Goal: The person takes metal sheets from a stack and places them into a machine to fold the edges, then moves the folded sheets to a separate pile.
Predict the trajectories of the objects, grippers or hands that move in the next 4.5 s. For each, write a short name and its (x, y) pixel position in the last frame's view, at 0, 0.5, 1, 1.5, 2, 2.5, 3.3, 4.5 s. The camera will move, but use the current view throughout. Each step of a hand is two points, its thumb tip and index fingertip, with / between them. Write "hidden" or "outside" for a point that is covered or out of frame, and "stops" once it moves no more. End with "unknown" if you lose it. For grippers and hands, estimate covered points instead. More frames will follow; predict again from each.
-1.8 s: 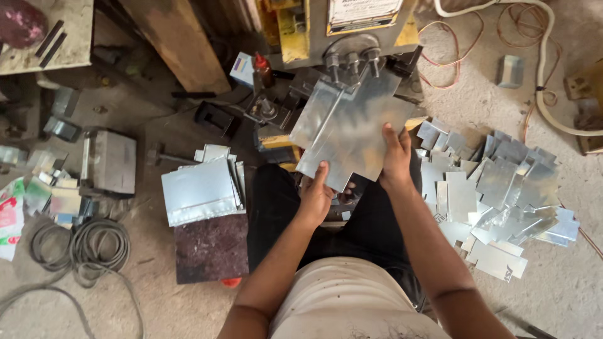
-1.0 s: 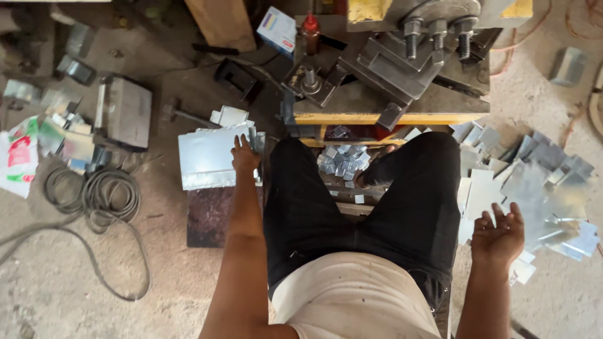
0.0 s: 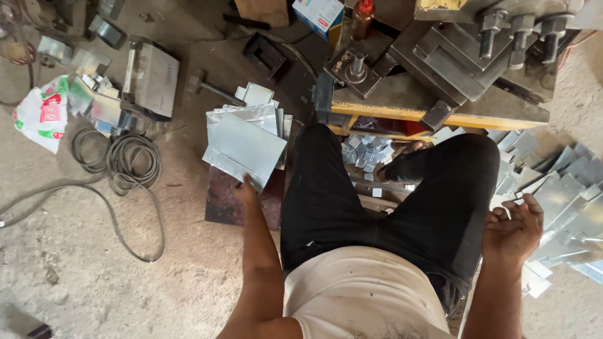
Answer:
galvanized metal sheet: (245, 151) (239, 140) (419, 221) (455, 174) (450, 125) (451, 133) (455, 141) (439, 155)
left hand: (244, 163)/(241, 168) (243, 167)/(241, 165) (325, 203)/(335, 204) (427, 133)/(444, 124) (333, 134)/(333, 128) (360, 131)/(358, 110) (414, 140)/(402, 131) (368, 153)/(376, 130)
right hand: (525, 206)/(529, 197) (490, 196)/(479, 189) (485, 195)/(452, 184) (473, 218)/(477, 195) (464, 148)/(461, 137) (466, 161)/(470, 142) (500, 179)/(509, 166) (554, 160)/(501, 144)

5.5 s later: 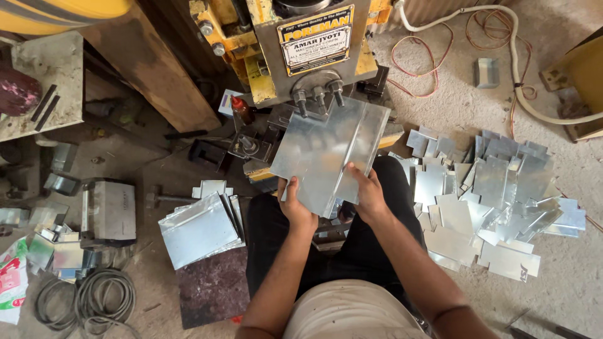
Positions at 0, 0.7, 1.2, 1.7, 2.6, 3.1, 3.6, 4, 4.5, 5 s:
galvanized metal sheet: (332, 153) (340, 172) (347, 145) (359, 146) (443, 213) stops
galvanized metal sheet: (199, 231) (199, 231) (199, 231) (199, 231) (194, 230) (197, 225) (198, 225) (183, 235) (261, 183) (325, 171)
left hand: (292, 180)/(292, 163) (317, 193)/(310, 180) (316, 150)/(300, 149) (319, 147)/(315, 143) (239, 198)/(217, 184) (244, 216)/(241, 196) (239, 235)/(239, 218) (146, 250)/(140, 244) (193, 210)/(190, 209) (276, 213)/(259, 198)
right hand: (351, 164)/(344, 160) (417, 172)/(382, 165) (396, 154)/(385, 150) (397, 154)/(385, 148) (429, 240)/(428, 239) (404, 252)/(414, 251) (421, 207)/(419, 204) (379, 188)/(373, 184) (304, 263)/(292, 233) (359, 195)/(363, 177)

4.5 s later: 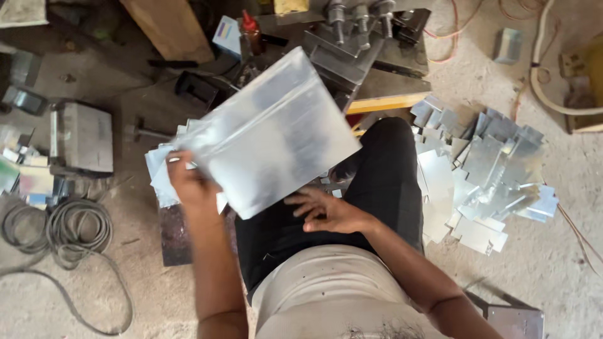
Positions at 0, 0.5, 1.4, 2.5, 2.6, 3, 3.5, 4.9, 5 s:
galvanized metal sheet: (269, 134) (348, 129) (349, 140) (384, 89) (384, 88) (384, 82) (384, 83) (344, 124) (351, 124)
left hand: (186, 156)/(183, 154) (281, 169)/(263, 151) (273, 132)/(269, 119) (343, 95)/(324, 91) (344, 94)/(325, 87) (342, 91)/(326, 86) (339, 87)/(322, 80) (316, 167)/(306, 147) (319, 164)/(307, 145)
right hand: (306, 225)/(295, 192) (373, 160)/(379, 142) (382, 150)/(379, 134) (422, 114)/(421, 99) (422, 113)/(422, 98) (421, 111)/(425, 94) (422, 106)/(424, 91) (428, 138)/(387, 125) (392, 154)/(375, 138)

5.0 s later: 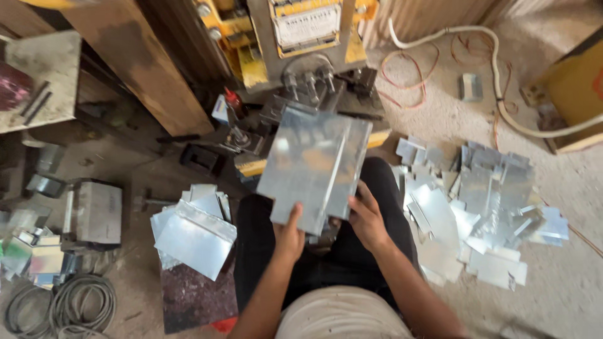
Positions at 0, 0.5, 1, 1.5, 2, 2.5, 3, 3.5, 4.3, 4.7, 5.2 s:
galvanized metal sheet: (316, 168) (318, 144) (323, 163) (336, 156) (335, 132) (333, 140) (448, 187) (429, 197) stops
galvanized metal sheet: (195, 239) (195, 239) (195, 239) (195, 239) (195, 239) (195, 239) (187, 242) (161, 218) (308, 163) (311, 153) (305, 177)
left hand: (299, 207)/(288, 192) (296, 172)/(291, 164) (247, 175)/(270, 161) (308, 177)/(301, 166) (305, 142)/(300, 140) (314, 140)/(317, 138) (199, 250)/(186, 260) (169, 255)/(167, 257) (237, 176)/(235, 158) (276, 206)/(271, 188) (306, 214)/(321, 197)
right hand: (359, 190)/(345, 178) (344, 153)/(338, 149) (357, 162)/(352, 155) (387, 171)/(364, 165) (381, 149)/(369, 145) (381, 152)/(375, 145) (456, 185)/(439, 173) (388, 194)/(375, 192) (339, 181)/(339, 169) (339, 167)/(337, 158) (369, 174)/(340, 168)

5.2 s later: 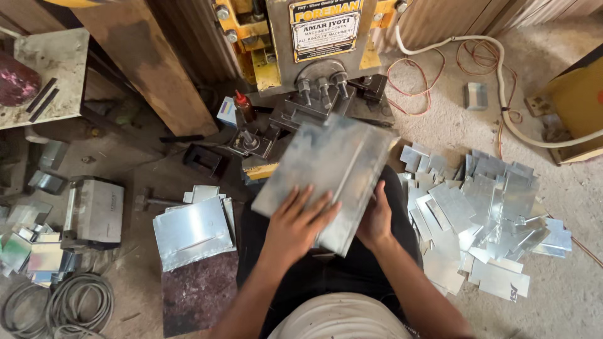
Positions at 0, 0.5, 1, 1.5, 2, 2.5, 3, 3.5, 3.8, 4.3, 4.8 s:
galvanized metal sheet: (322, 184) (323, 182) (323, 155) (307, 200) (345, 184) (342, 149) (342, 147) (337, 174) (326, 162) (330, 163) (444, 170)
galvanized metal sheet: (193, 233) (193, 233) (193, 233) (193, 233) (193, 233) (193, 233) (193, 233) (193, 233) (193, 233) (193, 233) (181, 238)
left hand: (319, 221)/(335, 205) (309, 216)/(302, 203) (305, 178)/(294, 170) (286, 221)/(279, 202) (262, 188)/(301, 177) (320, 152)/(304, 150) (319, 150)/(304, 154) (257, 183)/(298, 170) (307, 189)/(301, 184) (315, 185)/(309, 180) (219, 212)/(196, 211)
right hand: (381, 183)/(351, 178) (356, 193)/(357, 179) (379, 156)/(375, 149) (368, 223)/(360, 186) (407, 193)/(394, 195) (397, 160)/(387, 157) (409, 150)/(388, 149) (375, 189)/(373, 172) (364, 157)/(361, 149) (367, 154)/(366, 146) (475, 196)/(463, 180)

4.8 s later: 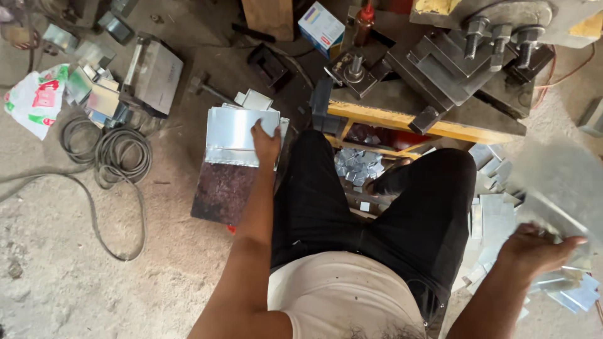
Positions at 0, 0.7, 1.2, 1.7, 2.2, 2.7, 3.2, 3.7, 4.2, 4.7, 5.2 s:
galvanized metal sheet: (561, 193) (531, 210) (511, 221) stops
galvanized metal sheet: (241, 137) (243, 134) (285, 156) (427, 166) (416, 141) (447, 134) (466, 124) (414, 162) (416, 155) (443, 122) (452, 130)
left hand: (281, 124)/(260, 113) (272, 157)/(263, 142) (214, 126)/(193, 114) (346, 111)/(360, 73) (279, 153)/(306, 134) (333, 178)/(354, 155) (402, 143)/(437, 135) (366, 193)/(365, 178) (388, 193)/(383, 177) (406, 151)/(394, 135) (409, 155)/(397, 139)
right hand: (581, 239)/(573, 213) (493, 205)/(481, 196) (417, 198)/(414, 176) (419, 208)/(424, 194) (412, 183)/(413, 166) (439, 166)/(441, 153) (449, 157)/(446, 146) (421, 197)/(417, 187) (439, 189)/(441, 172) (468, 143)/(470, 129) (491, 151)/(510, 126)

